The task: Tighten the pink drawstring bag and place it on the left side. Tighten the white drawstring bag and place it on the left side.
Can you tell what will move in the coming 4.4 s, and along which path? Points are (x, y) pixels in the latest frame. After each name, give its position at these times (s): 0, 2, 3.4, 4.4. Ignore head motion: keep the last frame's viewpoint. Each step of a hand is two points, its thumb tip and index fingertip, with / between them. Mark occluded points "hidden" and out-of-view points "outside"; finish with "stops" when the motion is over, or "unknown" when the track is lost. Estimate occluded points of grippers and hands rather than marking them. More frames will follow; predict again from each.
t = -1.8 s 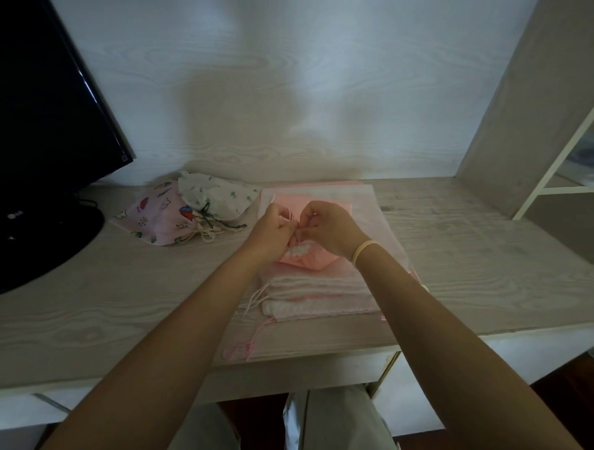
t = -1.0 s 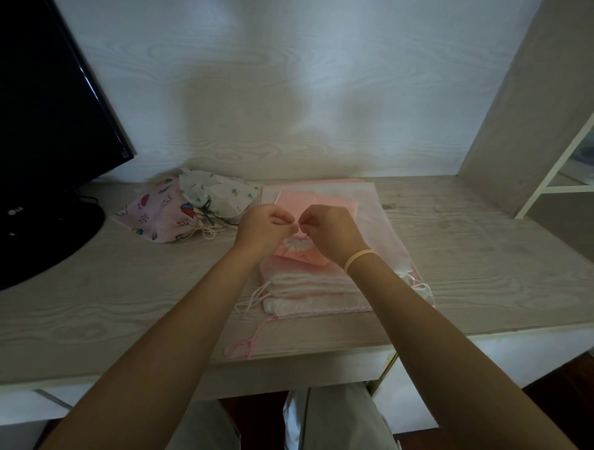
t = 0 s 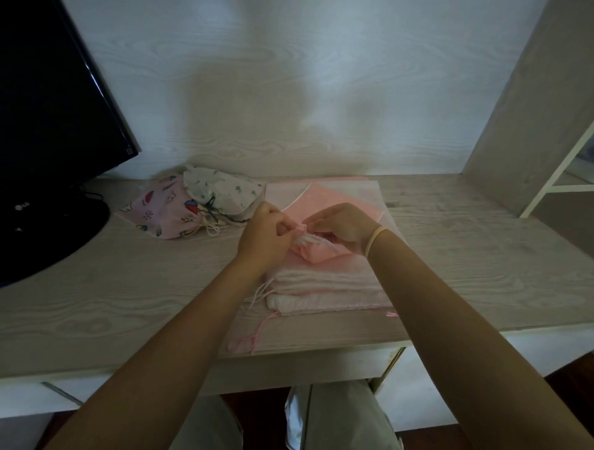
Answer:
small pink drawstring bag: (325, 222) (196, 184) (202, 191) (202, 191)
white sheer drawstring bag: (353, 258) (353, 258) (331, 232) (331, 223)
left hand: (302, 230)/(295, 230) (182, 207)/(186, 201) (263, 212)/(280, 231) (271, 236)/(279, 228)
right hand: (308, 230)/(305, 228) (219, 211)/(238, 178) (307, 249)/(315, 264) (395, 257)/(394, 246)

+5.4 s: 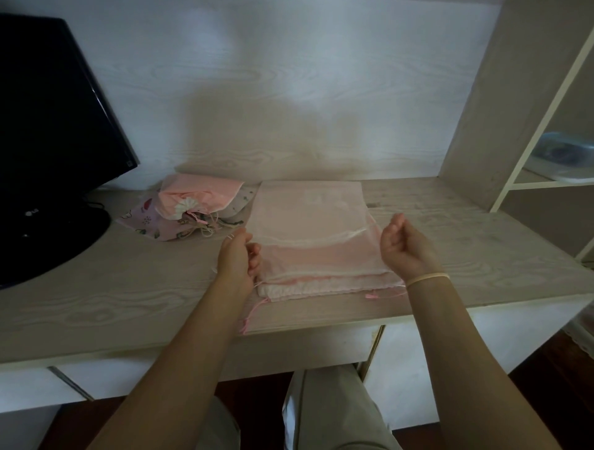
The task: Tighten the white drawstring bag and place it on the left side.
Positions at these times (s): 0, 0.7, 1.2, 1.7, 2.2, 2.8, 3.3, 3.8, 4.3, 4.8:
left hand: (250, 238)/(249, 228) (244, 234)/(246, 227) (243, 215)/(252, 208) (268, 216)/(262, 227) (250, 226)/(242, 236) (308, 171)/(292, 176) (304, 215)/(275, 224) (307, 224)/(300, 231) (299, 206)/(306, 212) (307, 215)/(315, 224)
right hand: (402, 215)/(395, 212) (400, 206)/(387, 197) (371, 217)/(368, 229) (347, 225)/(361, 240) (389, 222)/(396, 232) (334, 169)/(336, 177) (316, 222)/(340, 234) (314, 236)/(322, 246) (329, 201)/(323, 208) (321, 191)/(315, 200)

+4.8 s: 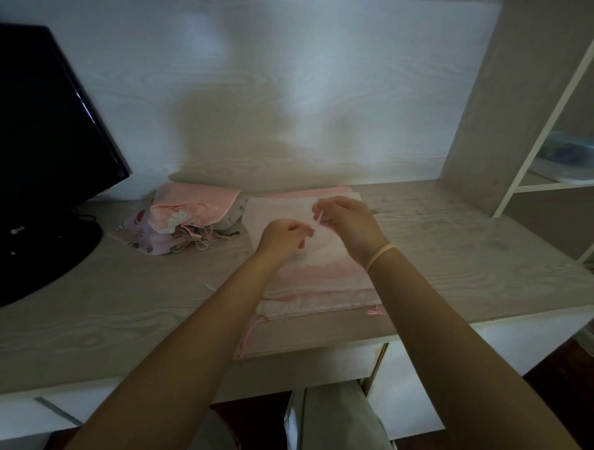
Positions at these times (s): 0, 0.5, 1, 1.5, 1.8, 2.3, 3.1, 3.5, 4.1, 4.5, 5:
left hand: (305, 227)/(314, 237) (311, 224)/(313, 239) (311, 229)/(312, 231) (302, 239)/(305, 230) (298, 236)/(303, 231) (286, 236)/(291, 231) (281, 231)/(282, 236) (263, 224)/(264, 231) (244, 223)/(226, 220) (309, 260)/(286, 273) (315, 260)/(302, 266)
right hand: (320, 203)/(313, 212) (309, 210)/(311, 228) (314, 255)/(320, 263) (306, 246)/(301, 233) (300, 247)/(305, 254) (297, 242)/(296, 248) (330, 222)/(334, 237) (329, 231)/(339, 243) (353, 230)/(361, 237) (365, 233)/(366, 222) (335, 247)/(329, 238)

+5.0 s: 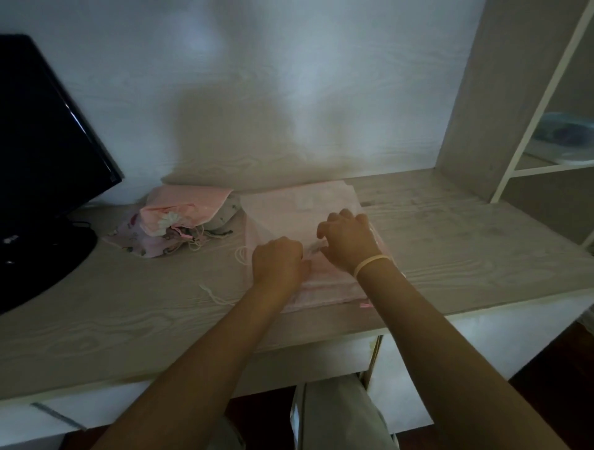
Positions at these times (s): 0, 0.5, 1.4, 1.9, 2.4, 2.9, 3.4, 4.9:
white sheer drawstring bag: (301, 214) (304, 210) (301, 209) (310, 209) stops
left hand: (307, 254)/(294, 261) (306, 249)/(299, 263) (300, 221)/(308, 227) (292, 221)/(299, 225) (297, 233)/(294, 248) (279, 228)/(290, 238) (272, 228)/(284, 229) (284, 238)/(281, 232)
right hand: (326, 240)/(320, 231) (326, 231)/(319, 228) (311, 229)/(309, 231) (310, 222)/(320, 232) (285, 214)/(298, 226) (294, 228)/(287, 227) (303, 227)/(303, 228) (294, 228)/(289, 231)

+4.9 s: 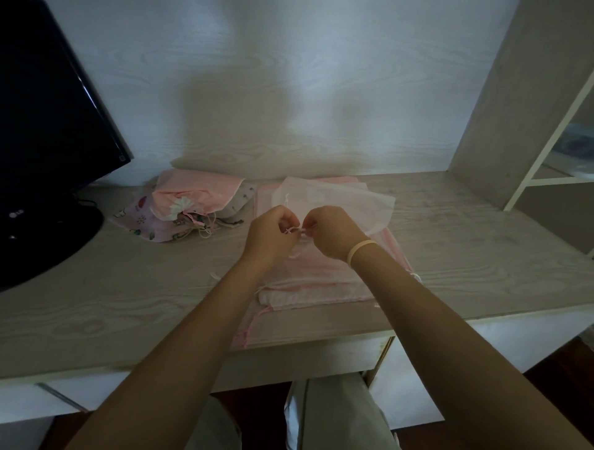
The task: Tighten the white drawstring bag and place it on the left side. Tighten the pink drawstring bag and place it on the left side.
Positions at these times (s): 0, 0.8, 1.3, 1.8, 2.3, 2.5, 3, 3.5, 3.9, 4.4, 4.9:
white sheer drawstring bag: (332, 204) (338, 205) (341, 206) (342, 206) (344, 208) (346, 209) (334, 211) (310, 163) (219, 159) (203, 181) (205, 191)
left hand: (299, 233)/(297, 226) (298, 233)/(300, 228) (305, 229)/(298, 230) (290, 228)/(291, 239) (275, 229)/(272, 253) (280, 229)/(265, 252) (334, 248)/(329, 220) (287, 173)/(288, 182) (173, 189)/(169, 190) (209, 214)/(196, 207) (262, 198)/(258, 192)
right hand: (310, 223)/(304, 226) (304, 232)/(305, 237) (307, 231)/(304, 236) (309, 220)/(308, 230) (325, 214)/(321, 220) (329, 214)/(323, 219) (340, 205)/(331, 208) (326, 173)/(330, 127) (209, 198)/(213, 171) (219, 215)/(219, 207) (252, 260)/(282, 234)

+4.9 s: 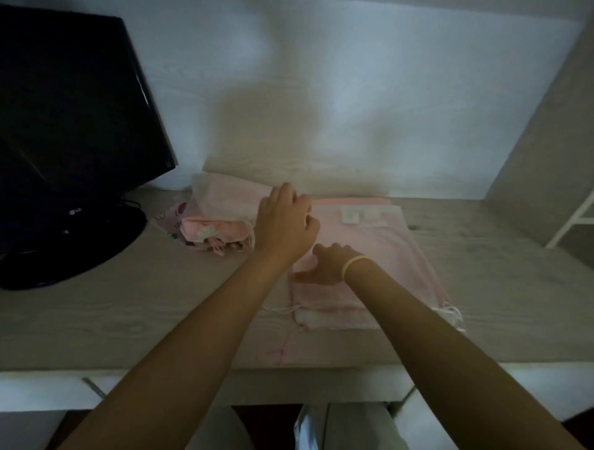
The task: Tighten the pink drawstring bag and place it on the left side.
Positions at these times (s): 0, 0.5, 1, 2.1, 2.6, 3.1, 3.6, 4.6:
pinkish sheer drawstring bag with label: (371, 247) (375, 247) (375, 242) (373, 233) (374, 237) (367, 235) stops
left hand: (307, 217)/(302, 211) (332, 274)/(316, 269) (338, 294)/(318, 261) (301, 246)/(307, 248) (280, 248)/(279, 264) (279, 249)/(279, 251) (288, 253)/(293, 258) (288, 269)/(272, 246)
right hand: (289, 276)/(317, 252) (326, 275)/(356, 256) (340, 287)/(347, 266) (432, 265)/(435, 274) (477, 242)/(478, 263) (476, 257)/(486, 271) (478, 255)/(483, 270) (494, 268)/(493, 265)

